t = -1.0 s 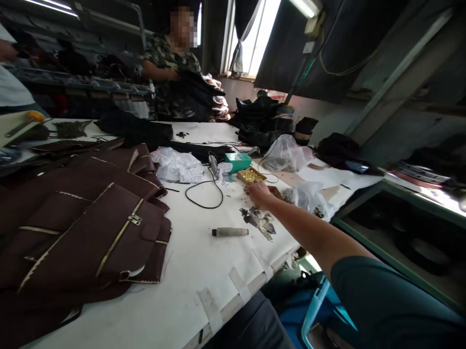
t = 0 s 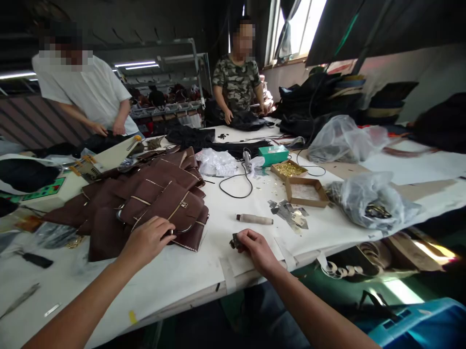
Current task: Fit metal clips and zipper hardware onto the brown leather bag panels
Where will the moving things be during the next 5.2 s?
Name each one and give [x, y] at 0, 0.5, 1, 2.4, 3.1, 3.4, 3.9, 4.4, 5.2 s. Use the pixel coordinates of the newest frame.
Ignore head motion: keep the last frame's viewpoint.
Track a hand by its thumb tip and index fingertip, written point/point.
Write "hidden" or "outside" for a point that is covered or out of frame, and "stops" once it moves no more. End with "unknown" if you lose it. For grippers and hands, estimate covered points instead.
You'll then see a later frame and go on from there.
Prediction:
brown leather zippered bag panel: [170, 209] [173, 229] [199, 255] [199, 255] [199, 255] [199, 255] [204, 265] [206, 293] [208, 321]
small metal clasp: [236, 241] [254, 242] [257, 255] [230, 259] [238, 262] [243, 252] [234, 248] [230, 255] [220, 293]
left hand: [173, 234]/[174, 232] [198, 269]/[197, 266] [253, 260]/[246, 245] [227, 267]/[229, 261] [232, 269]/[235, 260] [227, 260]/[232, 254] [210, 239]/[215, 228] [200, 266]/[199, 259] [208, 297]/[217, 281]
right hand: [236, 234]/[239, 243] [254, 232]/[254, 241] [262, 264]/[259, 251] [233, 265]/[233, 265] [243, 256]/[239, 262] [246, 254]/[244, 257] [235, 250]/[234, 255] [230, 258]/[230, 262] [223, 298]/[225, 306]

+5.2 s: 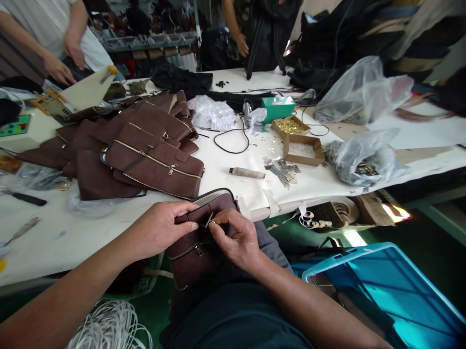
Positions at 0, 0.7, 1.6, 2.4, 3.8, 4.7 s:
brown leather zippered bag panel: [198, 242] [205, 243] [207, 253] [209, 251] [198, 255] [199, 253]
small metal clasp: [209, 220] [214, 222] [217, 224] [218, 224] [197, 220] [196, 226]
left hand: [198, 223]/[207, 214] [205, 225]/[209, 211] [213, 234]/[214, 225] [213, 229]/[217, 220] [199, 227]/[199, 215] [197, 226]/[194, 215]
right hand: [211, 223]/[213, 230] [217, 227]/[218, 233] [221, 227]/[223, 235] [221, 223]/[225, 231] [198, 222]/[205, 223] [198, 221]/[205, 236]

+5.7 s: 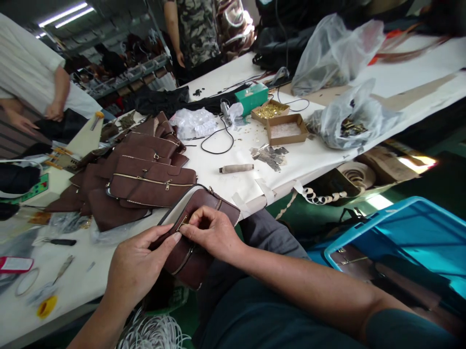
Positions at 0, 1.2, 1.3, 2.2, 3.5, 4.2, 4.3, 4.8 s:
brown leather zippered bag panel: [195, 240] [196, 222] stops
small metal backing plate: hidden hidden hidden [252, 153] [220, 221] stops
tape-wrapped cylindrical hand tool: [237, 169] [237, 169] [237, 169] [237, 169] [237, 169] [237, 169] [237, 169] [232, 185]
left hand: [176, 233]/[173, 227] [228, 249]/[225, 229] [228, 248]/[225, 228] [229, 248]/[225, 228] [227, 250]/[222, 227] [232, 250]/[225, 225] stops
right hand: [177, 232]/[191, 227] [226, 218]/[229, 220] [226, 218]/[229, 220] [257, 159]/[257, 157] [220, 220]/[219, 220] [223, 188]/[221, 179] [223, 181]/[222, 169] [226, 160]/[222, 166]

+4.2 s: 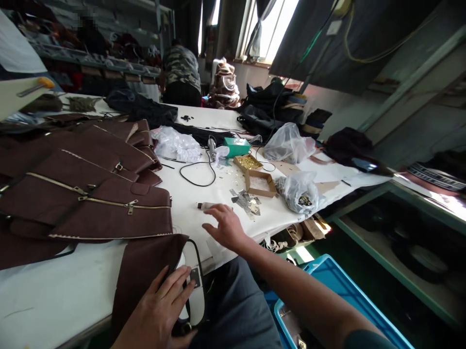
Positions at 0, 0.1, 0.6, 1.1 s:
tape-wrapped cylindrical hand tool: [211, 207] [211, 207] [212, 227] [197, 256]
right hand: [202, 229]/[202, 218] [202, 220]/[203, 205] [219, 203]/[211, 207] [193, 225]/[197, 243]

